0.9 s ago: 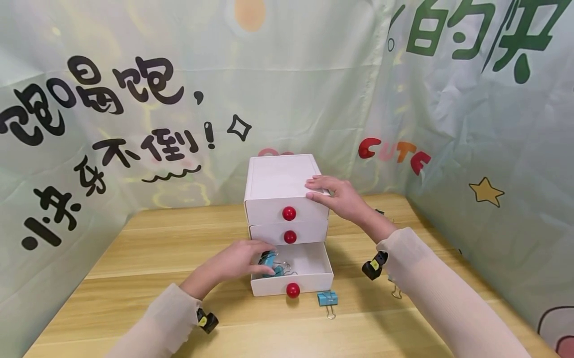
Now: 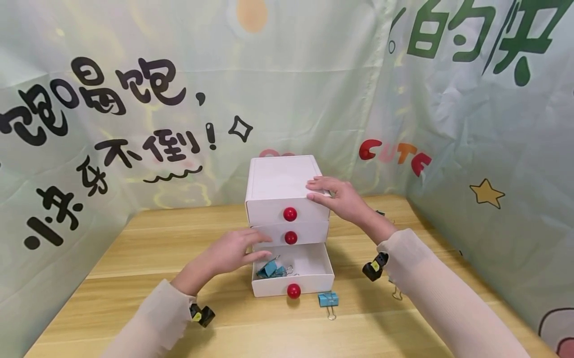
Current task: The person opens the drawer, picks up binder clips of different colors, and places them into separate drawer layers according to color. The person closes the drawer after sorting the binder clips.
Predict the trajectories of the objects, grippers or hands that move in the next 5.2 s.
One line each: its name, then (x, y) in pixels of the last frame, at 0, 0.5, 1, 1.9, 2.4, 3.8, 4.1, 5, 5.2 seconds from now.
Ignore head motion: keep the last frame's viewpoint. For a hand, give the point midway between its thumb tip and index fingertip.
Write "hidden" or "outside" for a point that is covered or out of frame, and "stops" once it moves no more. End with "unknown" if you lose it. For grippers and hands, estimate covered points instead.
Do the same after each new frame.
left hand: (275, 252) (270, 229) (266, 200) (275, 193) stops

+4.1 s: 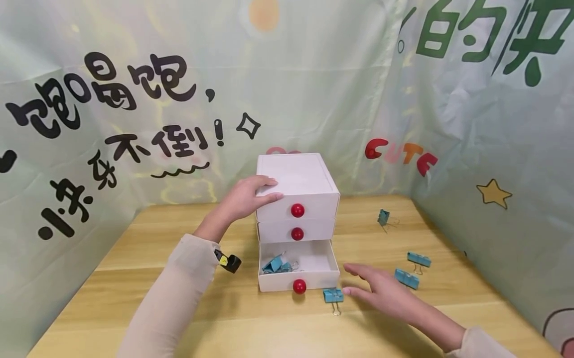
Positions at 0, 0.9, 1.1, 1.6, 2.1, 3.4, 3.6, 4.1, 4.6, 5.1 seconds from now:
teal binder clip: (334, 296) (332, 295) (331, 295) (345, 294) (343, 292) (341, 260) (335, 258) (314, 262) (310, 269) (310, 269)
right hand: (348, 279) (339, 297) (342, 299) (355, 295) (348, 297) (346, 261) (340, 259) (317, 263) (320, 259) (342, 261)

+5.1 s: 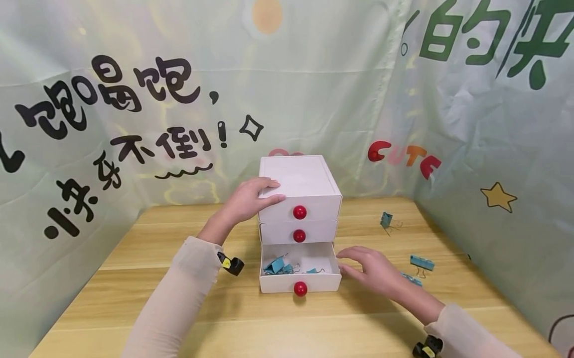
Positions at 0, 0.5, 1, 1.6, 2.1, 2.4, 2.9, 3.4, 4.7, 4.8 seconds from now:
teal binder clip: (413, 280) (413, 280) (413, 280) (408, 284) (407, 286) (403, 286) (393, 280) (380, 272) (339, 257) (337, 258)
right hand: (344, 263) (366, 265) (392, 273) (405, 288) (408, 287) (404, 286) (395, 279) (384, 271) (343, 260) (341, 259)

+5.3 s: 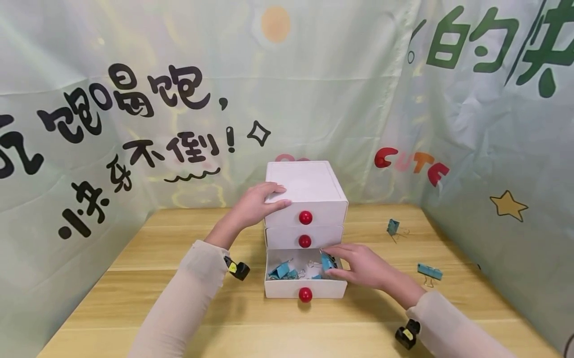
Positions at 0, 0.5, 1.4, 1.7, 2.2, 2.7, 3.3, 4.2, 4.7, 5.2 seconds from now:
teal binder clip: (430, 272) (430, 272) (430, 272) (430, 272) (430, 272) (426, 267) (421, 265) (413, 265) (397, 257) (382, 255)
right hand: (329, 263) (337, 266) (374, 263) (389, 262) (411, 261) (425, 266) (426, 268) (419, 267) (402, 259) (386, 256)

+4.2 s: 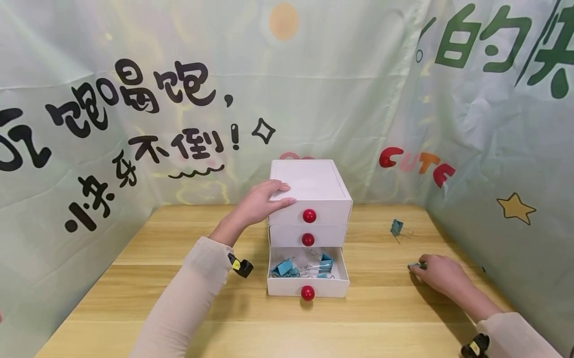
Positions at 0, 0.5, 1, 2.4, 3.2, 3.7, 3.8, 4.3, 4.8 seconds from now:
teal binder clip: (417, 266) (401, 258) (385, 255) (337, 266) (330, 262) stops
right hand: (423, 268) (406, 260) (389, 256) (340, 268) (328, 267) (328, 267) (331, 266) (347, 262) (368, 255)

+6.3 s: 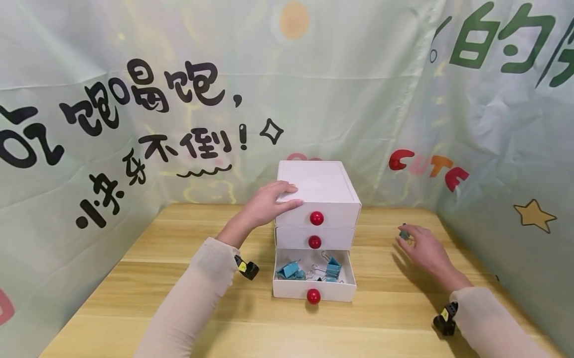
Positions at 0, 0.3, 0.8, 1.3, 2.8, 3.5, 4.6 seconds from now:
teal binder clip: (404, 234) (406, 231) (405, 232) (404, 232) (400, 237) (387, 240) (344, 254)
right hand: (405, 234) (409, 229) (418, 222) (415, 226) (401, 237) (389, 246) (347, 259)

